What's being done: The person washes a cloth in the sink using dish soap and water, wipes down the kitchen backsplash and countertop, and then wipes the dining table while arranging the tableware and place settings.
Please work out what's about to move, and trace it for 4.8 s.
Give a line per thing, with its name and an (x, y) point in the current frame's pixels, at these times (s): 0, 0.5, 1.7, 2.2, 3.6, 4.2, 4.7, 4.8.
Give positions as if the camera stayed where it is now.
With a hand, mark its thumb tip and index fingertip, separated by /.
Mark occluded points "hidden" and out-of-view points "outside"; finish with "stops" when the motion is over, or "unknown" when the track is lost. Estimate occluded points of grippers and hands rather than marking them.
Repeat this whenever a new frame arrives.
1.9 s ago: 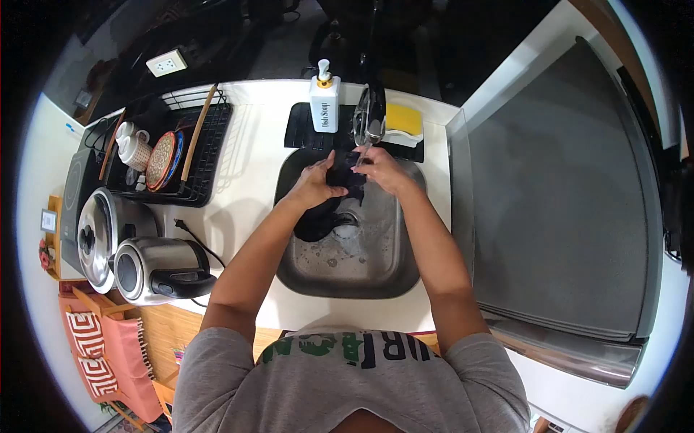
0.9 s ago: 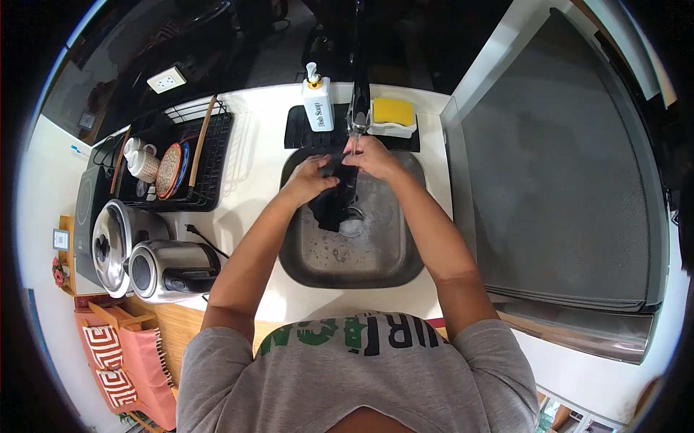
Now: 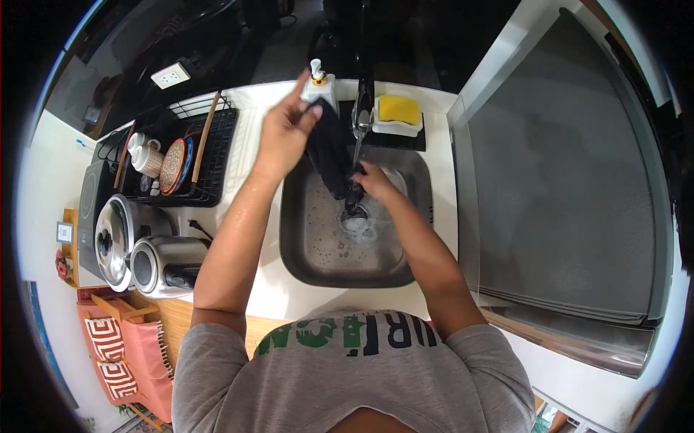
dark navy cloth: (331, 149) (345, 187) (352, 180) (328, 181) (345, 156) (329, 188) (343, 176) (348, 191)
left hand: (320, 116)/(309, 80) (357, 158)/(344, 115) (347, 141)/(341, 115) (298, 138)/(315, 136) (329, 142)/(321, 102) (336, 172)/(349, 173) (342, 167)/(353, 171) (342, 168)/(349, 172)
right hand: (349, 176)/(352, 169) (344, 154)/(351, 142) (350, 161)/(348, 148) (346, 170)/(344, 166) (364, 174)/(352, 177) (325, 183)/(335, 177) (331, 166)/(343, 167) (343, 158)/(351, 161)

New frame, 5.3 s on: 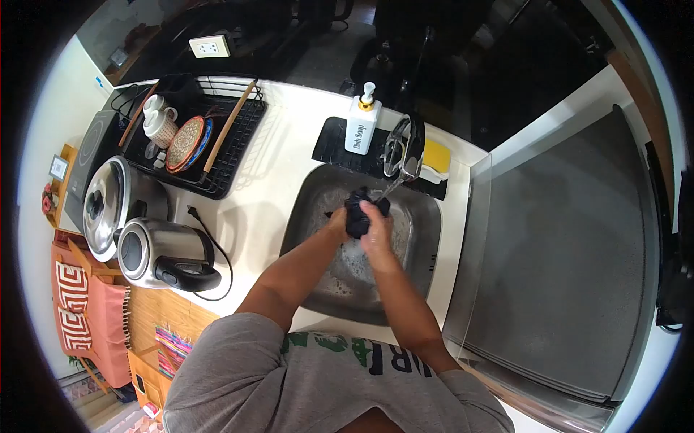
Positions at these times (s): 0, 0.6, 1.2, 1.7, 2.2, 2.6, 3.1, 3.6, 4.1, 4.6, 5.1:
dark navy cloth: (360, 212) (361, 216) (361, 213) (370, 224) (372, 222) (381, 208) (357, 226) (363, 202) (355, 214) (385, 227) (400, 208)
left hand: (352, 198)/(364, 204) (358, 201)/(363, 206) (350, 179)/(358, 169) (367, 198)/(376, 206) (376, 203)/(375, 196) (375, 193)/(387, 171) (353, 202)/(361, 204) (360, 197)/(368, 207) (337, 188)/(344, 197) (375, 200)/(378, 189) (386, 220)/(384, 199)
right hand: (364, 203)/(363, 199) (368, 197)/(374, 201) (377, 216)/(380, 201) (374, 183)/(378, 191) (376, 193)/(384, 192) (388, 204)/(372, 204) (360, 204)/(363, 202) (357, 194)/(365, 194) (377, 184)/(377, 195) (392, 200)/(399, 188) (434, 195)/(434, 192)

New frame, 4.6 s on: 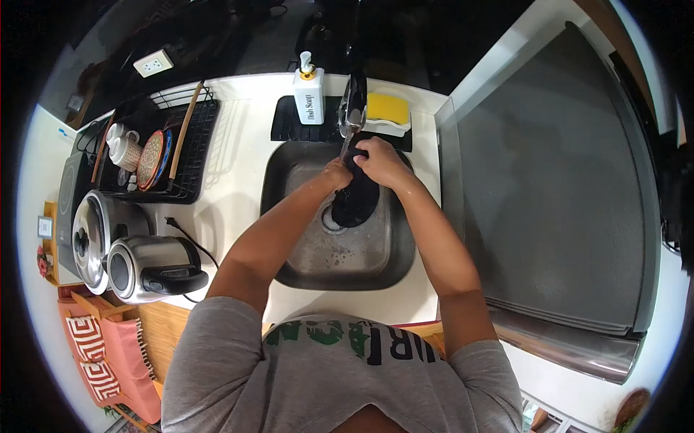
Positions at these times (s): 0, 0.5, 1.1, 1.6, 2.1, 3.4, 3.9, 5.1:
dark navy cloth: (357, 191) (363, 166) (345, 184) (336, 181) (345, 197) hidden (307, 234) (351, 189)
left hand: (344, 167)/(344, 156) (356, 183)/(351, 163) (335, 183)/(335, 152) (313, 158)/(336, 159) (347, 190)/(349, 171) (342, 239)/(339, 239) (318, 225)/(322, 228) (326, 190)/(322, 183)
right hand: (353, 159)/(358, 146) (385, 140)/(386, 138) (355, 178)/(347, 180) (358, 166)/(349, 165) (361, 180)/(348, 182) (293, 259)/(290, 254) (299, 269)/(291, 261) (357, 190)/(358, 167)

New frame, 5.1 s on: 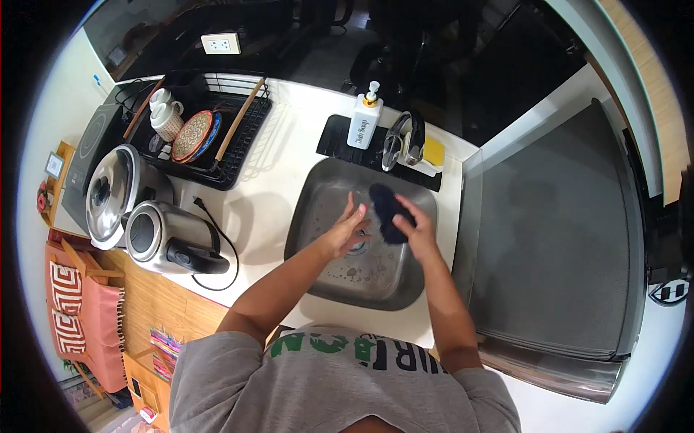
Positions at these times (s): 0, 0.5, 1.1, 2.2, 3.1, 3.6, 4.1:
dark navy cloth: (389, 213) (392, 255) hidden (343, 241) (355, 240) (286, 186) (331, 306)
left hand: (367, 209)/(359, 203) (398, 253)/(404, 225) (388, 252)/(399, 252) (358, 235)/(360, 234) (327, 218)/(355, 214) (258, 285)/(256, 248) (293, 230)/(288, 196)
right hand: (395, 215)/(399, 195) (418, 239)/(394, 233) (334, 278)/(343, 282) (331, 275)/(328, 263) (376, 219)/(383, 202) (284, 160)/(301, 149) (317, 326)/(323, 300)

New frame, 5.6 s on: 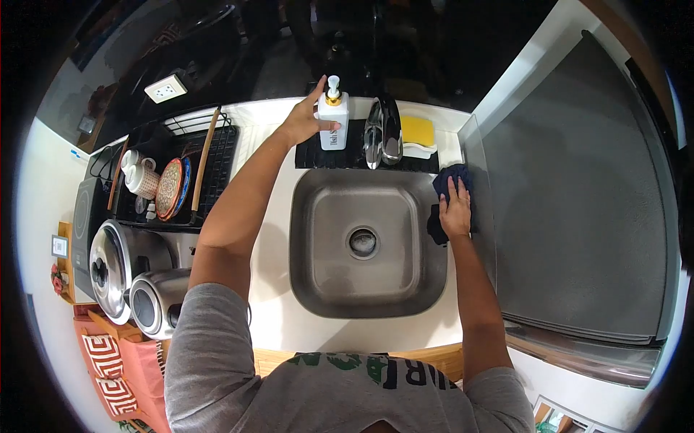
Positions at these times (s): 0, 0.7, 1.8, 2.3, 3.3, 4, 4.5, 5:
dark navy cloth: (447, 198) (448, 197) (447, 196) (425, 279) (364, 228) outside (100, 42) (224, 3)
left hand: (339, 129)/(326, 78) (338, 129)/(324, 76) (339, 136)/(307, 85) (370, 279)/(363, 249) (376, 260)/(339, 196) (293, 313)/(289, 286) (240, 340)/(249, 336) (238, 327)/(244, 315)
right hand: (444, 195)/(452, 176) (443, 196)/(452, 177) (442, 196)/(451, 177) (421, 275)/(439, 259) (394, 238)/(371, 208) outside (101, 67)/(93, 42) (238, 17)/outside

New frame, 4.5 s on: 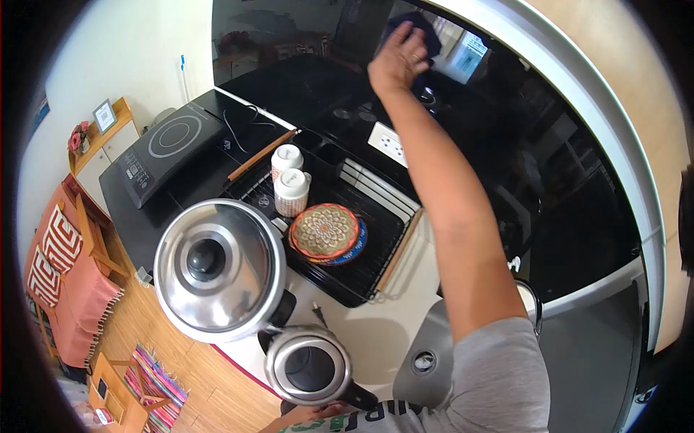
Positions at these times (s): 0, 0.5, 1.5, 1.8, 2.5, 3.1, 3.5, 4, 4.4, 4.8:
dark navy cloth: (414, 38) (526, 169) (394, 91) (517, 220) (510, 205) (458, 191) (516, 248) (553, 289) (562, 304) (487, 376)
white dish soap pump bottle: (483, 275) (483, 275) (483, 275) (483, 275) (483, 275) (483, 276) (484, 279) (497, 276) (497, 284) (507, 299)
left hand: (341, 413)/(344, 410) (329, 398)/(334, 387) (315, 408)/(322, 406) (346, 414)/(353, 402) (403, 410)/(409, 397) (502, 278)/(503, 252) (498, 283)/(499, 268) (507, 279)/(511, 259) (506, 281)/(510, 257) (481, 344)/(469, 320)
right hand: (383, 57)/(411, 28) (521, 185)/(529, 158) (384, 111)/(370, 104) (515, 236)/(503, 229) (502, 225)/(491, 219) (454, 219)/(449, 218) (513, 272)/(505, 267) (547, 306)/(543, 303) (541, 321)/(541, 316) (491, 372)/(477, 363)

